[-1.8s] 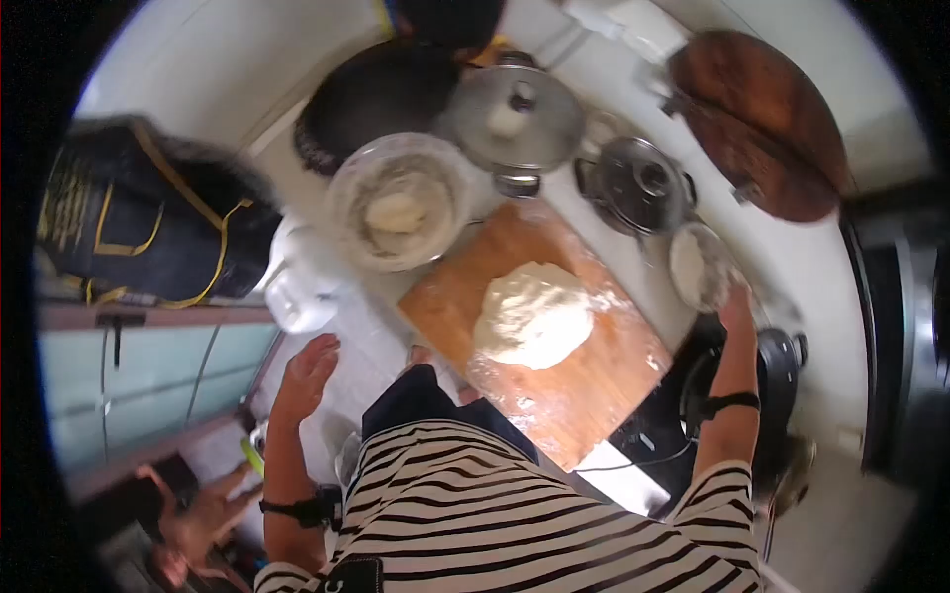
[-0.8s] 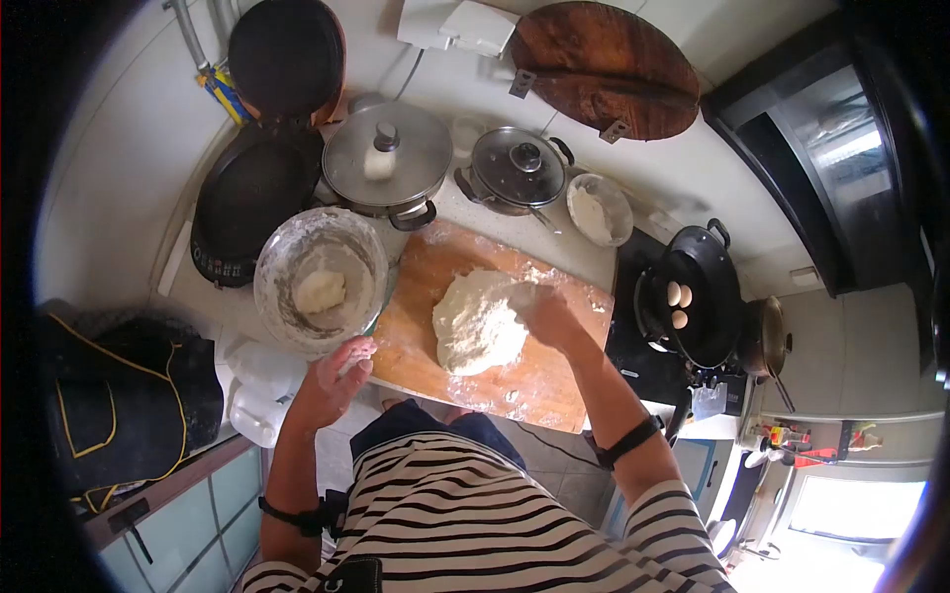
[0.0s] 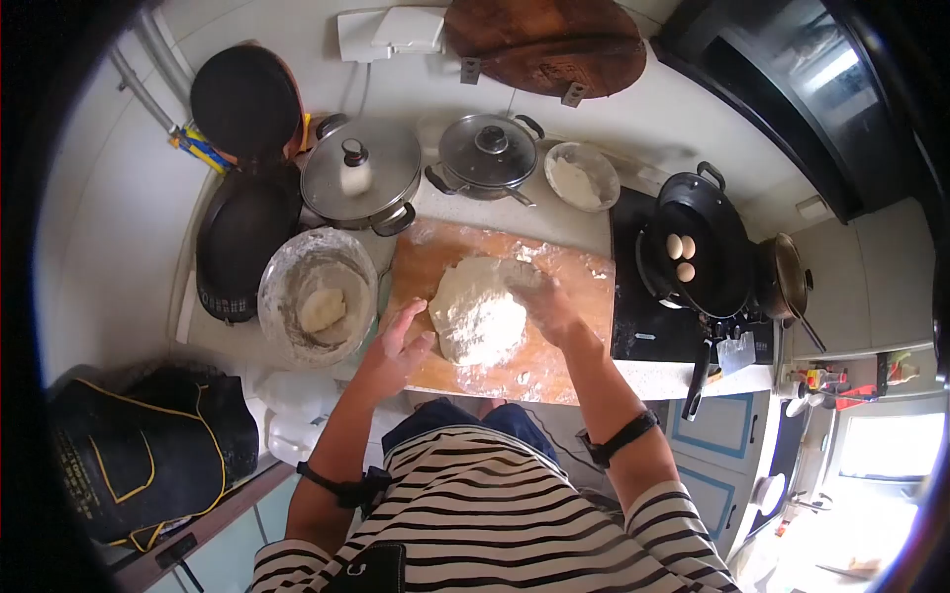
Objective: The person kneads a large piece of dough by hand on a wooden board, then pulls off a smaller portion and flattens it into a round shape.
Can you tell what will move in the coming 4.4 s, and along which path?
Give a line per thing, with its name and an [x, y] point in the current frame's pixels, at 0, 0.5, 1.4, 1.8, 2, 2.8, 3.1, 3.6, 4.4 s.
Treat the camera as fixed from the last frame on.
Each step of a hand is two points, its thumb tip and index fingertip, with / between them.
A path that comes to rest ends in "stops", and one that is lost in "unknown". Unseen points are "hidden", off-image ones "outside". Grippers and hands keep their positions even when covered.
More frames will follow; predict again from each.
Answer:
large piece of dough: [479, 310] [484, 294] [481, 307] [479, 306] [479, 306] [484, 317] [517, 328] stops
left hand: [428, 338]/[420, 304] [482, 283]/[472, 258] [469, 256]/[458, 249] [469, 261]/[463, 250] [474, 291]/[468, 262] [506, 358]/[511, 329] [515, 327]/[511, 293] [516, 288]/[507, 269] [518, 349]/[514, 307]
right hand: [512, 289]/[504, 268] [491, 289]/[500, 261] [499, 266]/[512, 252] [495, 265]/[501, 248] [496, 292]/[503, 268] [508, 313]/[509, 292] [520, 336]/[530, 309] [531, 296]/[543, 283] [551, 324]/[555, 305]

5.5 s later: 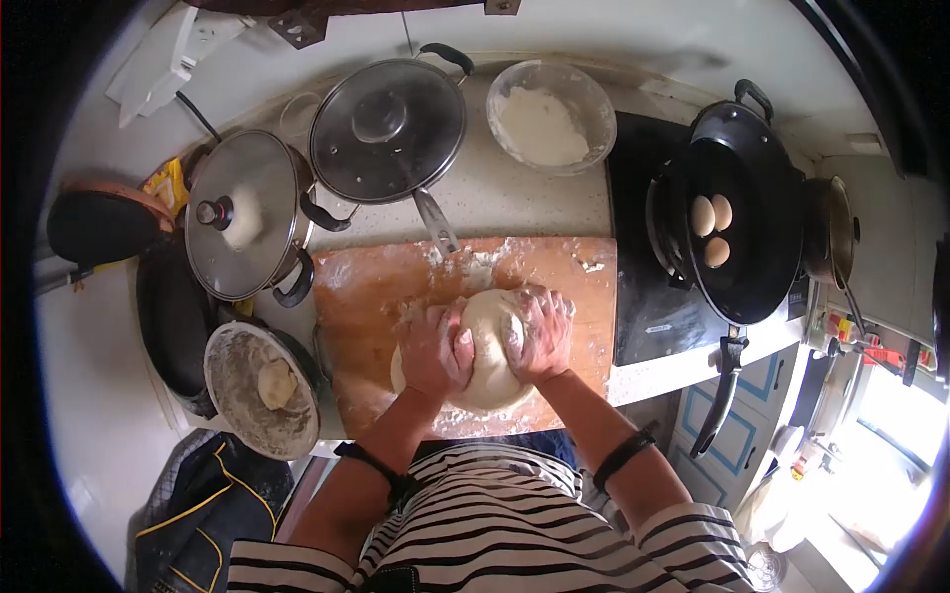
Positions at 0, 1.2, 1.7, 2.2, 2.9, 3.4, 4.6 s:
large piece of dough: [487, 350] [424, 386] [437, 355] [436, 331] [441, 389] [450, 377] [444, 405]
left hand: [469, 334]/[460, 301] [427, 453]/[424, 424] [436, 367]/[416, 327] [415, 287]/[404, 284] [426, 421]/[406, 377] [447, 400]/[434, 374] [401, 402]/[396, 375]
right hand: [504, 325]/[518, 297] [481, 407]/[490, 368] [444, 364]/[455, 318] [445, 281]/[460, 262] [468, 388]/[465, 369] [460, 384]/[465, 354] [475, 397]/[483, 378]

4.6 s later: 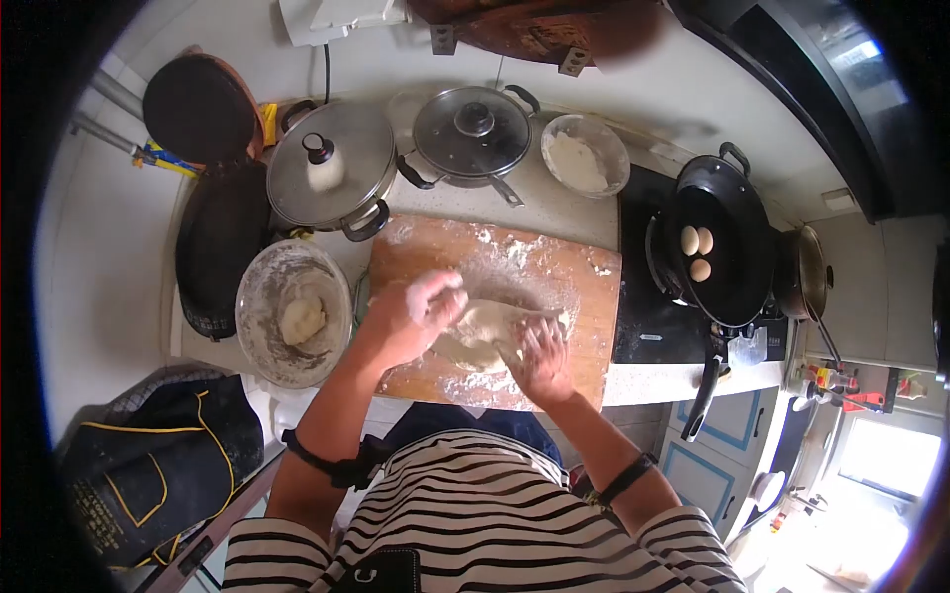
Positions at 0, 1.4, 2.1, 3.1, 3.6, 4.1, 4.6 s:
large piece of dough: [481, 332] [486, 318] [499, 319] [502, 338] [496, 328] [506, 314] [515, 324]
left hand: [461, 297]/[457, 285] [479, 278]/[483, 272] [493, 344]/[494, 312] [498, 313]/[484, 290] [505, 350]/[504, 322] [514, 270]/[508, 267] [507, 350]/[508, 330]
right hand: [500, 347]/[512, 325] [507, 310]/[514, 291] [499, 345]/[511, 316] [509, 372]/[514, 354] [502, 353]/[515, 324] [527, 261]/[533, 257] [530, 347]/[540, 335]

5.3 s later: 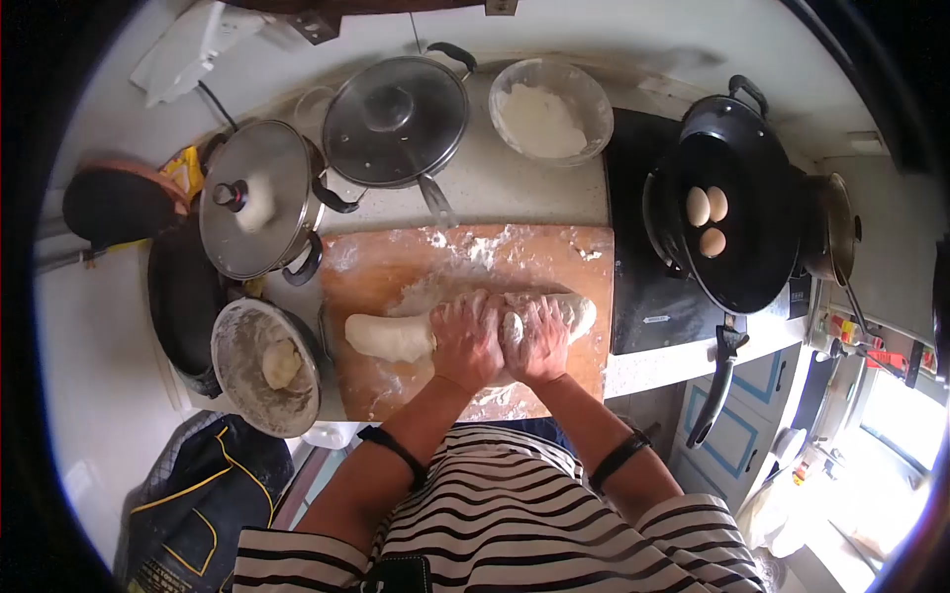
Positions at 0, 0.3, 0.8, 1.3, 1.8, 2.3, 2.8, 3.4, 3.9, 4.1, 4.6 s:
large piece of dough: [482, 326] [491, 318] [488, 352] [490, 355] [497, 330] [473, 335] [487, 346] [500, 314] [477, 323] [460, 326] [471, 326]
left hand: [502, 327]/[495, 298] [494, 275]/[488, 268] [489, 355]/[487, 328] [513, 370]/[502, 340] [506, 310]/[502, 298] [504, 323]/[497, 299] [499, 338]/[491, 315] [490, 273]/[484, 263] [462, 287]/[451, 263] [399, 328]/[386, 307] [400, 345]/[388, 331]
right hand: [506, 328]/[511, 309] [504, 273]/[515, 254] [509, 357]/[517, 342] [509, 363]/[518, 342] [506, 312]/[510, 290] [511, 312]/[520, 292] [511, 345]/[525, 322] [499, 274]/[511, 263] [515, 260]/[523, 243] [516, 277]/[515, 257] [414, 337]/[421, 295]

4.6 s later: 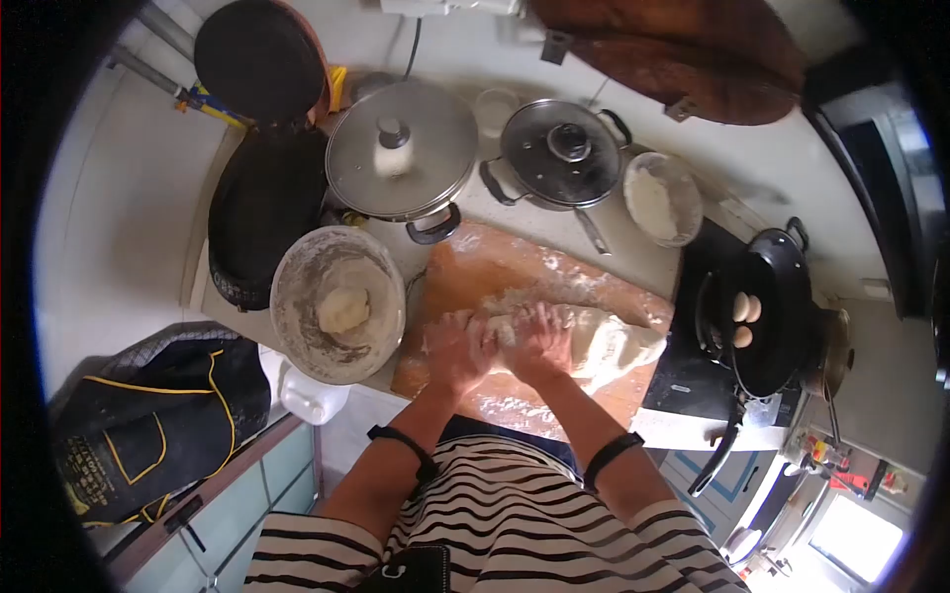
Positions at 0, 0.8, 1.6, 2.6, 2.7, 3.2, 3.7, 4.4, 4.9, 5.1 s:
large piece of dough: [557, 341] [572, 336] [529, 347] [525, 331] [527, 325] [561, 340] [502, 347] [516, 327] [519, 315] [515, 318]
left hand: [490, 335]/[481, 320] [494, 325]/[480, 303] [477, 349]/[465, 320] [599, 318]/[600, 286] [601, 313]/[598, 283] [600, 293]/[586, 274] [506, 300]/[501, 286] [507, 312]/[507, 292] [511, 264]/[504, 260] [510, 277]/[498, 256]
right hand: [500, 334]/[518, 302] [510, 330]/[525, 302] [575, 336]/[593, 315] [603, 327]/[612, 316] [606, 325]/[615, 313] [613, 313]/[621, 304] [445, 398]/[439, 380] [519, 332]/[538, 312] [545, 289]/[559, 272] [541, 297]/[562, 275]

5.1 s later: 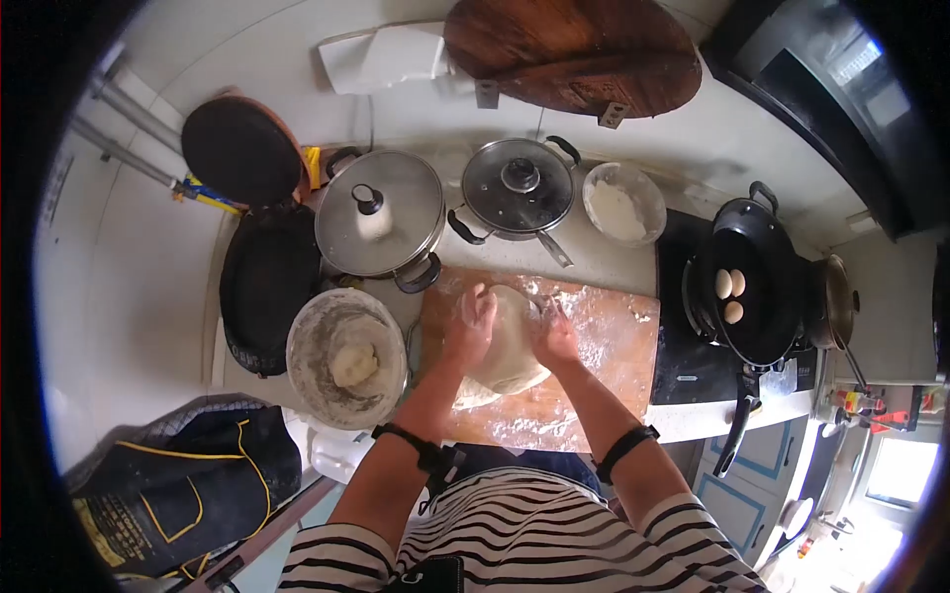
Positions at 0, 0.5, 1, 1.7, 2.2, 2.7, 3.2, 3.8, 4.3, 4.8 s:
large piece of dough: [506, 344] [497, 351] [459, 374] [488, 389] [491, 352] [491, 359] [493, 365] [475, 407] [502, 375] [497, 357]
left hand: [494, 307]/[481, 291] [452, 372]/[443, 362] [437, 384]/[443, 377] [486, 386]/[476, 363] [480, 327]/[472, 312] [477, 326]/[468, 306] [478, 372]/[438, 336] [440, 387]/[470, 388] [467, 367]/[478, 339] [467, 310]/[454, 297]
right hand: [526, 320]/[542, 297] [501, 338]/[511, 322] [470, 389]/[456, 365] [485, 396]/[495, 363] [500, 340]/[503, 315] [496, 317]/[499, 298] [502, 355]/[515, 323] [457, 466]/[449, 436] [468, 452]/[464, 412] [510, 348]/[532, 319]

